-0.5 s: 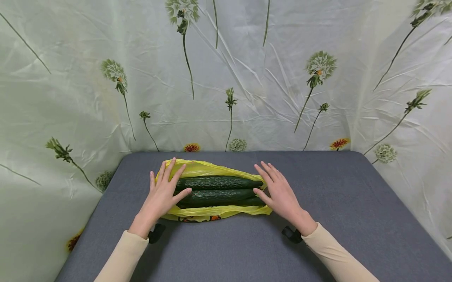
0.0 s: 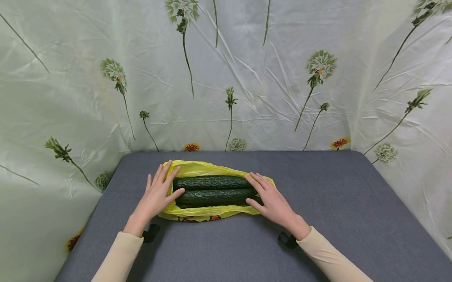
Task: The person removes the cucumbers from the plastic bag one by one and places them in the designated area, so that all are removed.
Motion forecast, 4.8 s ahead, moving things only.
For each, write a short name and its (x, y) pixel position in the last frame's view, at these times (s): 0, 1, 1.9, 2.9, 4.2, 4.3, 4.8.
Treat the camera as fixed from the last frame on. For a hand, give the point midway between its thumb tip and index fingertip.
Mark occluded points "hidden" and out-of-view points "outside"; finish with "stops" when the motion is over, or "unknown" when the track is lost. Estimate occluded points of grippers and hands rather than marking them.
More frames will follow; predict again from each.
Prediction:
short green cucumber: (217, 196) (217, 196) (217, 196) (212, 195) (236, 185) (239, 184) (252, 180)
right hand: (244, 189) (225, 195) (205, 200) (199, 198) (223, 187) (226, 186) (240, 181)

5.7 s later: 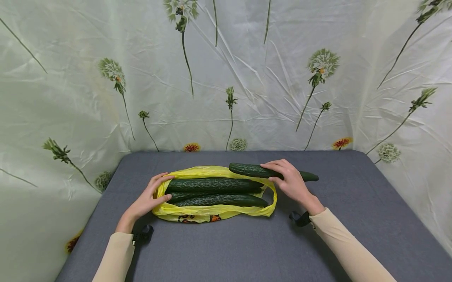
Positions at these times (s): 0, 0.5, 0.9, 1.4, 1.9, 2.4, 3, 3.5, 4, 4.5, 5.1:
short green cucumber: (273, 172) (281, 169) (286, 166) (290, 162) (293, 161) (293, 160) (296, 159) (297, 159) (294, 155) stops
right hand: (263, 173) (272, 170) (277, 166) (282, 162) (284, 160) (285, 159) (287, 157) stops

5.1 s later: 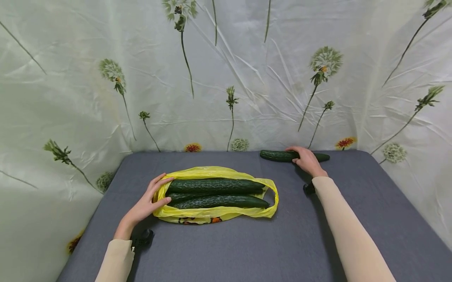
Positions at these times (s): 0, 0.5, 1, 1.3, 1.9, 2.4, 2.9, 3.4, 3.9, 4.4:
right hand: (289, 155) (285, 155) (279, 156) (273, 159) (250, 168) (230, 179) (215, 186) stops

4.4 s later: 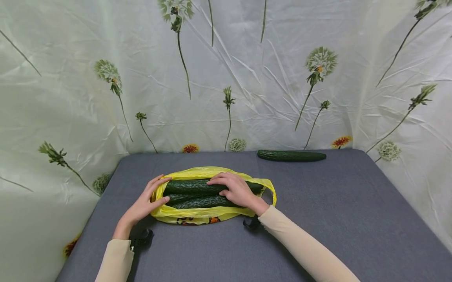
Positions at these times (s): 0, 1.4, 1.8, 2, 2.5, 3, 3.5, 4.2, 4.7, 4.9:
long green cucumber: (214, 186) (221, 186) (226, 185) (229, 184) (239, 178) (250, 175) (261, 172) (273, 170) (285, 170) (291, 170)
right hand: (210, 189) (222, 185) (229, 184) (233, 183) (242, 179) (254, 176) (265, 174) (276, 172) (287, 171) (291, 171)

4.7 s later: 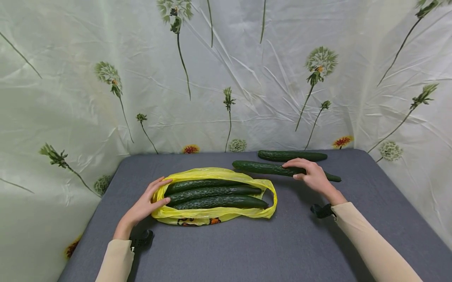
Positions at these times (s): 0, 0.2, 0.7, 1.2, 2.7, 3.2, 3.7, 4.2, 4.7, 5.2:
long green cucumber: (286, 170) (291, 170) (300, 170) (306, 169) (303, 163) (301, 163) stops
right hand: (287, 172) (292, 172) (300, 171) (305, 169) (307, 162) (309, 162) (306, 165) (303, 164) stops

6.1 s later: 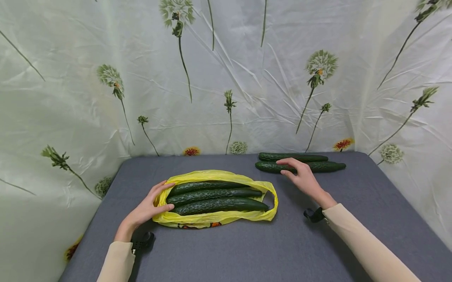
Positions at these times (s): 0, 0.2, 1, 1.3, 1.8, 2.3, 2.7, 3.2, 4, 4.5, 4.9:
long green cucumber: (221, 204) (221, 204) (221, 204) (221, 204) (221, 204) (221, 206) (222, 206) (222, 204) (224, 200) (229, 196) (234, 193)
right hand: (278, 168) (270, 170) (229, 193) (218, 200) (212, 205) (212, 207) (212, 205) (210, 203) (214, 200) (224, 196) (232, 194)

